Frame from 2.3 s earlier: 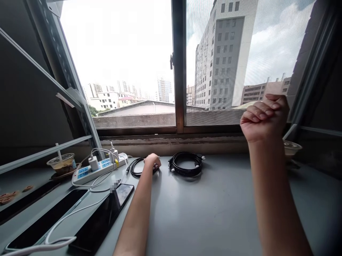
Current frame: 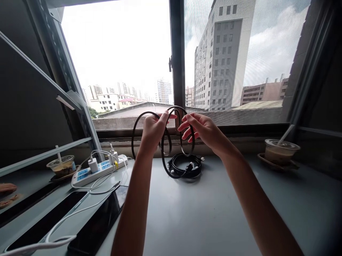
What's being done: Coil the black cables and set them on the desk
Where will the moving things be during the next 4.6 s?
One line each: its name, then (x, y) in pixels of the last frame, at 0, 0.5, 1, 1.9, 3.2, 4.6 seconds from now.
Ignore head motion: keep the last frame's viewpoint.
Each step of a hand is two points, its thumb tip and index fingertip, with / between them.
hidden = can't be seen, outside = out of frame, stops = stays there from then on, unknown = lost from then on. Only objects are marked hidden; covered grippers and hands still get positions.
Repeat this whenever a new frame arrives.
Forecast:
black HDMI cable: (167, 139) (179, 131) (170, 146) (160, 150) (172, 116) (185, 134)
right hand: (185, 115)/(181, 123) (215, 97)/(205, 105) (181, 122)/(169, 130) (164, 132)/(159, 136) (232, 93)/(232, 107) (228, 95)/(215, 93)

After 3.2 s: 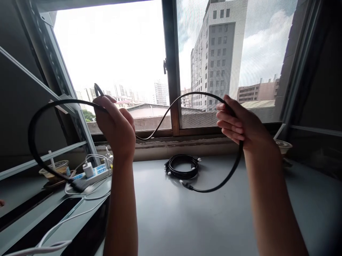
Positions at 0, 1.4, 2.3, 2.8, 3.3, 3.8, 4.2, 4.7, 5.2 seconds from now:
black HDMI cable: (163, 119) (176, 137) (158, 124) (176, 98) (194, 128) (178, 135) (187, 142) (192, 150) (198, 146)
left hand: (109, 100)/(128, 106) (153, 116)/(149, 131) (113, 108)/(112, 112) (100, 122)/(104, 124) (138, 115)/(141, 116) (182, 118)/(178, 125) (168, 110)/(171, 128) (187, 118)/(188, 145) (195, 132)/(186, 109)
right hand: (222, 95)/(223, 109) (216, 98)/(205, 96) (220, 124)/(202, 118) unknown

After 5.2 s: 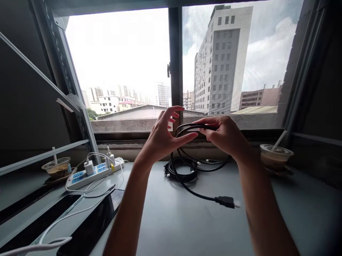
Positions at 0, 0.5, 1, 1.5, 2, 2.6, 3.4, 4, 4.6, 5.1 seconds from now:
black HDMI cable: (197, 149) (188, 133) (200, 129) (199, 125) (197, 119) (188, 124) (183, 137) (188, 139) (190, 140) (190, 141)
left hand: (195, 135)/(186, 113) (168, 116)/(166, 134) (188, 130)/(187, 138) (204, 141)/(200, 153) (200, 142)/(214, 155) (173, 126)/(176, 132) (175, 127)/(170, 133) (173, 124)/(172, 132) (175, 124)/(181, 118) (177, 115)/(187, 124)
right hand: (200, 130)/(192, 126) (196, 118)/(192, 116) (211, 111)/(232, 126) (208, 114)/(226, 129) (205, 114)/(222, 133) (195, 120)/(199, 118) (192, 121)/(190, 113) (194, 116)/(192, 116) stops

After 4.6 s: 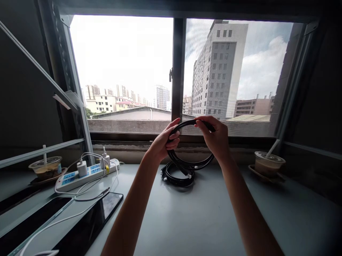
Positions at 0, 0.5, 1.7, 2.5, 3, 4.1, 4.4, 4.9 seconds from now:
black HDMI cable: (191, 144) (191, 145) (182, 154) (184, 148) (189, 148) (192, 133) (197, 129) (195, 127)
left hand: (177, 127)/(183, 122) (180, 119)/(189, 129) (182, 127)/(178, 138) (173, 123)/(170, 131) (179, 125)/(176, 131) (179, 134)/(173, 126) (184, 135)/(178, 145) (180, 132)/(181, 143)
right hand: (197, 121)/(195, 120) (196, 121)/(194, 121) (188, 130)/(189, 149) (187, 128)/(188, 121) (192, 125)/(191, 120) (211, 116)/(212, 112) (217, 112)/(217, 108) (219, 112)/(219, 103)

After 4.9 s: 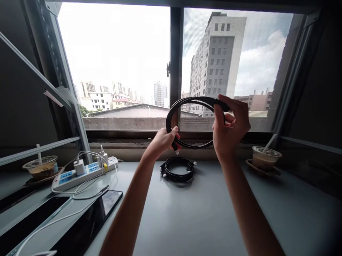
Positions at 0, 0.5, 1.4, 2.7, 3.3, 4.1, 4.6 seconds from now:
black HDMI cable: (194, 122) (183, 147) (180, 165) (182, 165) (178, 164) (181, 168) (181, 168)
left hand: (179, 128)/(180, 139) (171, 147)/(171, 151) unknown
right hand: (218, 106)/(219, 96) (196, 146)/(194, 136) (191, 164)/(193, 162) (189, 169)/(194, 172) (189, 166)/(192, 169) (195, 155)/(199, 163) (204, 167)/(207, 171)

